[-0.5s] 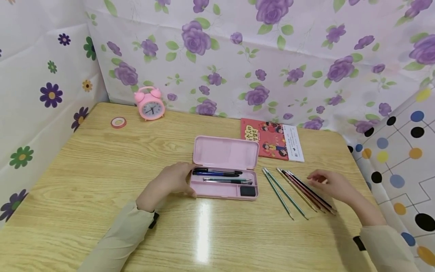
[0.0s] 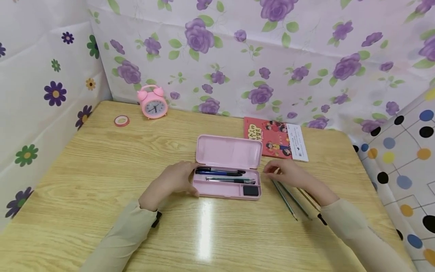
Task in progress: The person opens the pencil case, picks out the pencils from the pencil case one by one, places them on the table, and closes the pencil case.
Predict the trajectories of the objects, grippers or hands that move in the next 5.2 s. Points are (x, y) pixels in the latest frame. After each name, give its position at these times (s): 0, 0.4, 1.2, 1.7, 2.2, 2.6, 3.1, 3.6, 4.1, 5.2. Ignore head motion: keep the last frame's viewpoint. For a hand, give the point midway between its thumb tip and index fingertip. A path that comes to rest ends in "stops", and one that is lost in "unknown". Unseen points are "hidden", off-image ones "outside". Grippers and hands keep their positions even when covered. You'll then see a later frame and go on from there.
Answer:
pink pencil case: (228, 172) (228, 172) (228, 172) (228, 172) (228, 172) (228, 172) (228, 172) (228, 172) (227, 170) (229, 180)
green pencil: (230, 178) (230, 178) (230, 177) (230, 176) (230, 175) (246, 171) (308, 178) (323, 189) stops
left hand: (199, 178) (199, 178) (199, 178) (199, 178) (199, 179) (198, 177) (191, 154) (192, 138) (208, 138) (211, 171)
right hand: (261, 173) (239, 174) (238, 177) (238, 176) (237, 176) (255, 173) (309, 182) (325, 195) (307, 177) (249, 173)

